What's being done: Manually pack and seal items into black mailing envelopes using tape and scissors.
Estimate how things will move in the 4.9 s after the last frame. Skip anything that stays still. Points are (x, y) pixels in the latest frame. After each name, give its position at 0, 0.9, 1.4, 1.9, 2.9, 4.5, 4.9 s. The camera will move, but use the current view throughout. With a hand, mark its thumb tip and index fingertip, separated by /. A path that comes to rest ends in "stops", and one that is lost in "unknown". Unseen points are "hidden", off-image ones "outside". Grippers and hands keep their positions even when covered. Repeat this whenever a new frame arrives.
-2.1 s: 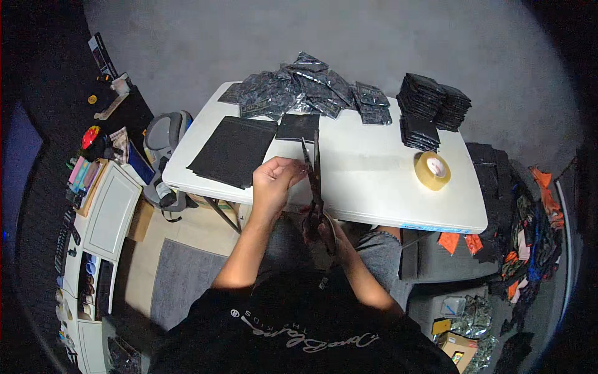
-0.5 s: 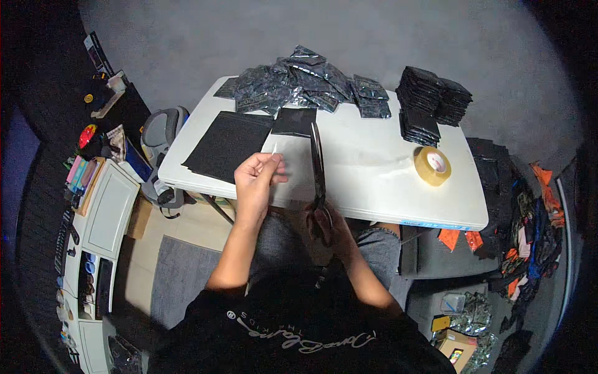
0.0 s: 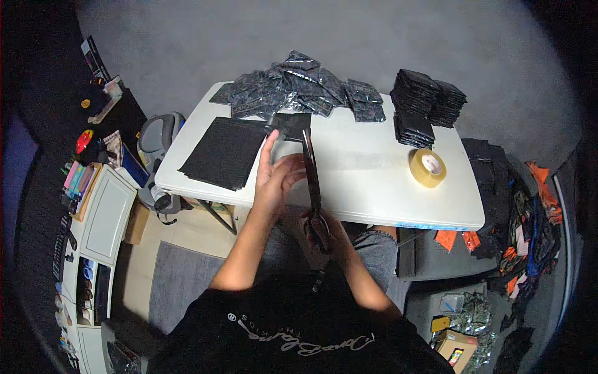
large black scissors: (314, 201) (319, 200) (330, 206) (324, 202) (320, 201) (384, 213) (378, 216)
piece of clear tape: (278, 128) (299, 127) (296, 122) (296, 127) (295, 129) (360, 186) (356, 186)
piece of clear tape: hidden hidden hidden hidden (308, 160) (363, 203) (360, 193)
left hand: (289, 160)/(279, 132) (308, 161)/(301, 132) (301, 151)/(292, 124) (300, 159)/(290, 134) (300, 159)/(290, 135) (346, 228)/(356, 200) (340, 218)/(352, 193)
right hand: (313, 214)/(303, 215) (310, 223)/(297, 225) (328, 231)/(311, 221) (326, 229)/(308, 215) (320, 219)/(306, 218) (379, 231)/(373, 225) (373, 233)/(366, 227)

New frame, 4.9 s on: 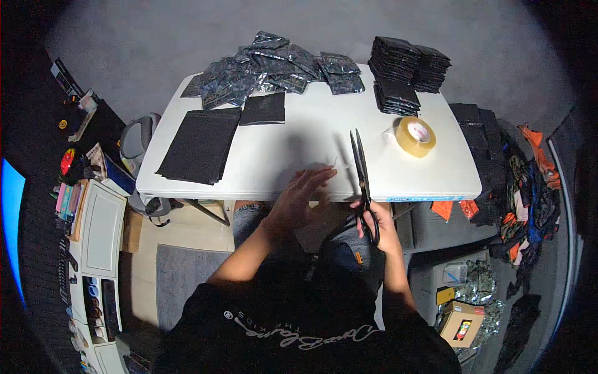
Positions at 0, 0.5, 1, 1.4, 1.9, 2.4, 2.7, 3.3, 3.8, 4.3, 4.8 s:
large black scissors: (364, 193) (357, 194) (349, 199) (335, 169) (335, 168) (335, 168) (335, 168) (333, 167) (336, 167) (333, 194) (324, 200)
piece of clear tape: (336, 164) (317, 137) (284, 93) (291, 91) (286, 96) (297, 88) (289, 87) (262, 85) stops
piece of clear tape: (342, 170) (313, 144) (297, 106) (301, 102) (299, 105) (305, 98) (300, 99) (279, 97) (282, 102) stops
left hand: (324, 199)/(333, 171) (317, 177)/(310, 143) (293, 136)/(279, 99) (305, 133)/(287, 96) (301, 135)/(281, 101) (328, 143)/(294, 94) (315, 138)/(287, 93) (290, 135)/(260, 93) (285, 133)/(259, 94) stops
right hand: (361, 211)/(353, 206) (355, 215)/(345, 210) (366, 214)/(367, 196) (357, 178)/(357, 162) (327, 137)/(332, 132) (326, 134)/(337, 132) (326, 132)/(338, 133) (357, 173)/(359, 164) (367, 172)/(361, 158) (360, 206)/(358, 192) (325, 227)/(320, 207)

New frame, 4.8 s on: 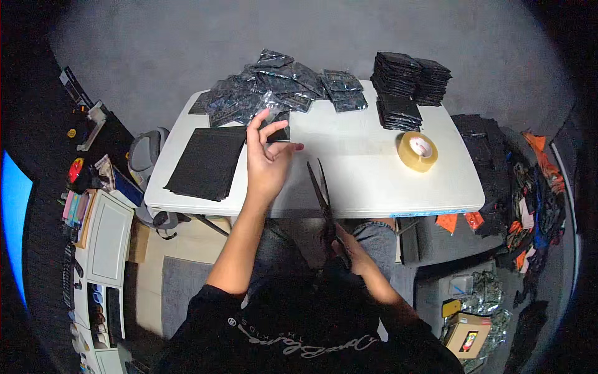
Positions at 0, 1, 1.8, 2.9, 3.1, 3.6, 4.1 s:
large black scissors: (328, 217) (323, 192) (320, 188) (323, 172) stops
piece of clear tape: (269, 103) (271, 111) (264, 110) (303, 128) (337, 135) (402, 161) (405, 156)
piece of clear tape: (288, 119) (290, 126) (284, 126) (329, 139) (360, 147) (408, 181) (414, 176)
piece of clear tape: hidden hidden (305, 150) (348, 174) (368, 183) (404, 211) (419, 218)
left hand: (290, 149)/(266, 111) (292, 155)/(267, 117) (287, 154)/(262, 118) (331, 181)/(300, 133) (360, 190)/(330, 140) (395, 199)/(388, 159) (406, 191)/(398, 157)
right hand: (329, 243)/(325, 224) (323, 209)/(308, 204) (317, 201)/(309, 205) (359, 183)/(358, 174) (376, 185)/(374, 176) (409, 210)/(409, 210) (423, 217)/(422, 218)

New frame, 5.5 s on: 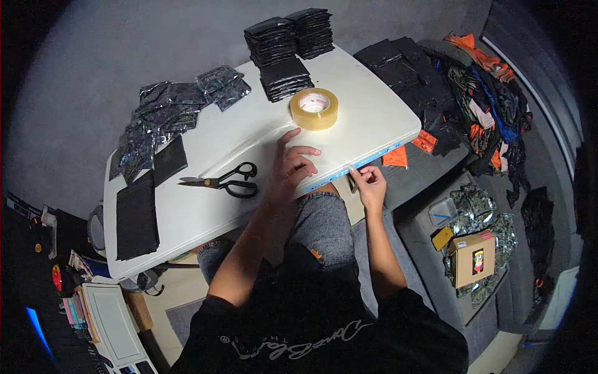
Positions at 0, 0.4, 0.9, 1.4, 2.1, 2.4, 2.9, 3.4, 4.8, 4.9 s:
piece of clear tape: (303, 126) (307, 128) (309, 131) (311, 136) (312, 137) (312, 136) (318, 141) (327, 163) (343, 178) (342, 177)
piece of clear tape: (322, 151) (328, 155) (333, 165) (370, 169) (362, 168) (363, 167) hidden hidden hidden hidden
left hand: (311, 171)/(300, 130) (311, 168)/(300, 132) (313, 168)/(303, 134) (309, 166)/(306, 140) (310, 167)/(305, 140) (310, 167)/(308, 142) (302, 170)/(312, 145) (311, 166)/(316, 145) (309, 163)/(315, 152) (308, 163)/(314, 152)
right hand: (353, 169)/(361, 177) (361, 168)/(363, 176) (335, 169)/(335, 168) (374, 168)/(372, 169) (363, 166)/(362, 167) (365, 164)/(364, 174) (333, 172)/(333, 169) (338, 162)/(335, 162) (341, 174)/(348, 185) (339, 176)/(350, 188)

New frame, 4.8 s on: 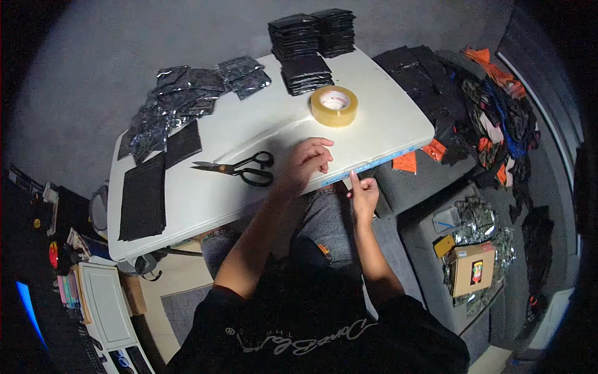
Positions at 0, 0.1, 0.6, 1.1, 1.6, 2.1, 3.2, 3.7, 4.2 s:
large black scissors: (233, 169) (233, 169) (229, 170) (226, 169) (218, 175) (218, 175) (218, 175) (223, 171) (237, 175)
roll of clear packing tape: (334, 106) (334, 106) (334, 106) (334, 106) (334, 106) (334, 106) (307, 113) stops
left hand: (323, 157)/(330, 147) (322, 158)/(329, 147) (261, 186)/(262, 171) (263, 189)/(263, 168) (221, 164)/(207, 160) (216, 159)/(213, 160) (169, 170)/(171, 170) (169, 174)/(170, 170) (168, 171)/(173, 165)
right hand: (352, 172)/(357, 183) (350, 174)/(359, 187) (272, 169)/(280, 169) (226, 155)/(222, 152) (226, 150)/(225, 144) (256, 147)/(248, 127) (296, 136)/(300, 124) (260, 168)/(254, 155) (274, 172)/(270, 162)

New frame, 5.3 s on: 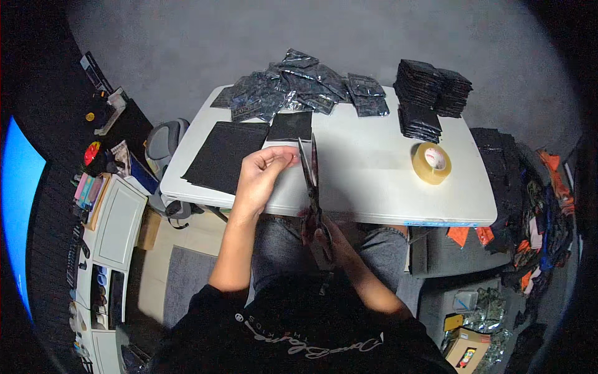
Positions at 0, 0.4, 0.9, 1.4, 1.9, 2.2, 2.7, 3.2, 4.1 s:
large black scissors: (314, 204) (313, 201) (311, 205) (314, 201) (312, 198) (313, 197) (314, 195) (315, 195) (305, 225)
piece of clear tape: hidden hidden hidden hidden hidden (297, 157) (290, 164) (289, 121) (302, 119)
left hand: (286, 155)/(296, 151) (285, 154)/(295, 151) (284, 154)/(294, 152) (283, 153)/(295, 153) (282, 155)/(294, 155) (282, 157)/(295, 155) (277, 161)/(288, 157) (279, 153)/(286, 128) (294, 157)/(303, 124)
right hand: (312, 231)/(302, 216) (311, 227)/(300, 213) (310, 236)/(299, 220) (310, 225)/(301, 213) (309, 219)/(301, 215) (307, 217)/(300, 217) (309, 213)/(302, 215) (309, 216)/(302, 217) (303, 250)/(287, 229)

